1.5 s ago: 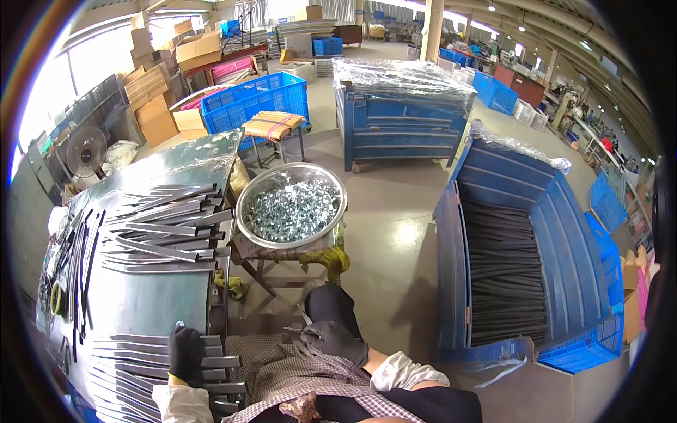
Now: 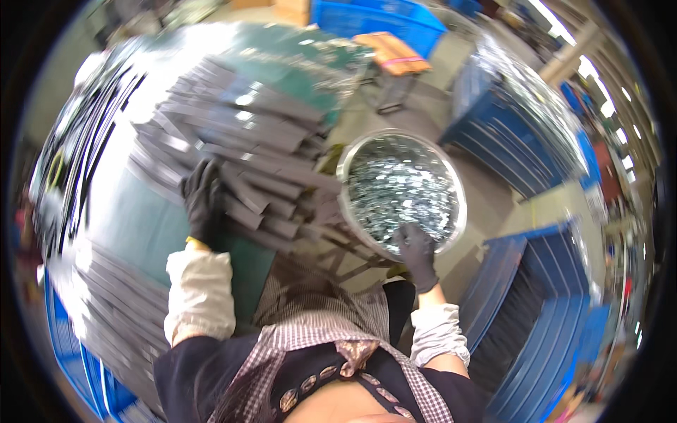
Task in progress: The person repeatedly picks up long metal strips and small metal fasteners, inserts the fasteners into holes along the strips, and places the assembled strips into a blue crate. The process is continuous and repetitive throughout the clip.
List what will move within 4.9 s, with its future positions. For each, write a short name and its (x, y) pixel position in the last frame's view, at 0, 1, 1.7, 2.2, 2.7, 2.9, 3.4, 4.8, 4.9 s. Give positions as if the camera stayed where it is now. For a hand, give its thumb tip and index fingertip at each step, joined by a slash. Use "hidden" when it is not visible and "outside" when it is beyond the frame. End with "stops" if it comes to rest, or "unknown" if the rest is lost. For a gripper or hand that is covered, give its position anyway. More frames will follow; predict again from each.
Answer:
long curved gray metal strip: (186, 203) (170, 229) (193, 267) (205, 280) (213, 282) (213, 282) (213, 282) (214, 290) (215, 293)
slim metal insertion tool: hidden hidden (425, 242) (363, 282) (325, 310) (325, 315) (324, 311) (344, 303) (349, 306)
small shiny metal fastener: hidden hidden hidden (337, 278) (311, 325) (316, 326) hidden hidden hidden
left hand: (218, 185)/(213, 165) (234, 234)/(219, 209) (278, 272)/(275, 262) (277, 286)/(280, 276) (307, 337)/(311, 321) (304, 334)/(312, 322) (296, 323)/(311, 315) (290, 306)/(297, 285) (289, 310)/(296, 288)
right hand: (395, 235)/(401, 229) (396, 221)/(398, 216) (418, 226)/(415, 221) (353, 291)/(344, 289) (317, 327)/(311, 318) (319, 333)/(313, 313) (317, 334)/(313, 313) (322, 309)/(332, 307) (327, 311)/(337, 308)

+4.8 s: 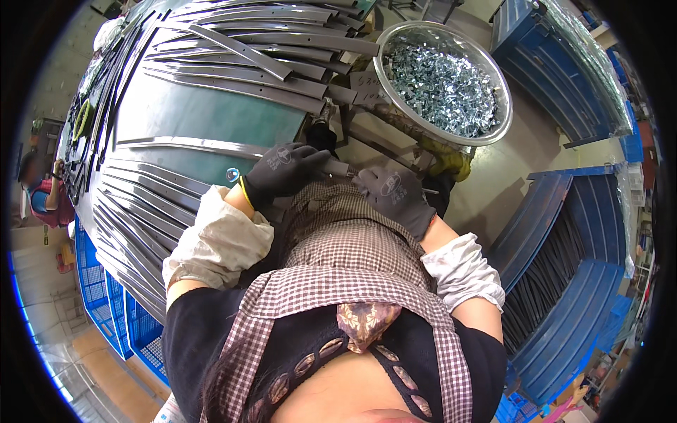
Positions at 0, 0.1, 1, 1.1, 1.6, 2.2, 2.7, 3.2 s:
long curved gray metal strip: (234, 149) (234, 152) (206, 163) (203, 164) (190, 169) stops
long curved gray metal strip: (236, 88) (236, 88) (237, 85) (236, 91) (203, 116) (214, 129) stops
slim metal insertion tool: (383, 181) (388, 185) (430, 134) (434, 129) (454, 105) (348, 174) (341, 205) (360, 165)
left hand: (320, 181)/(330, 156) (319, 186)/(328, 160) (278, 94)/(276, 62) (285, 94)/(283, 68) (302, 145)/(310, 134) (345, 213)/(347, 192) (330, 205)/(329, 197) (301, 150)/(305, 127)
right hand: (357, 185)/(368, 185) (362, 188)/(374, 187) (439, 112)/(441, 112) (451, 112)/(451, 111) (441, 106)/(439, 97) (350, 195)/(342, 175) (334, 220)/(337, 183) (346, 180)/(354, 154)

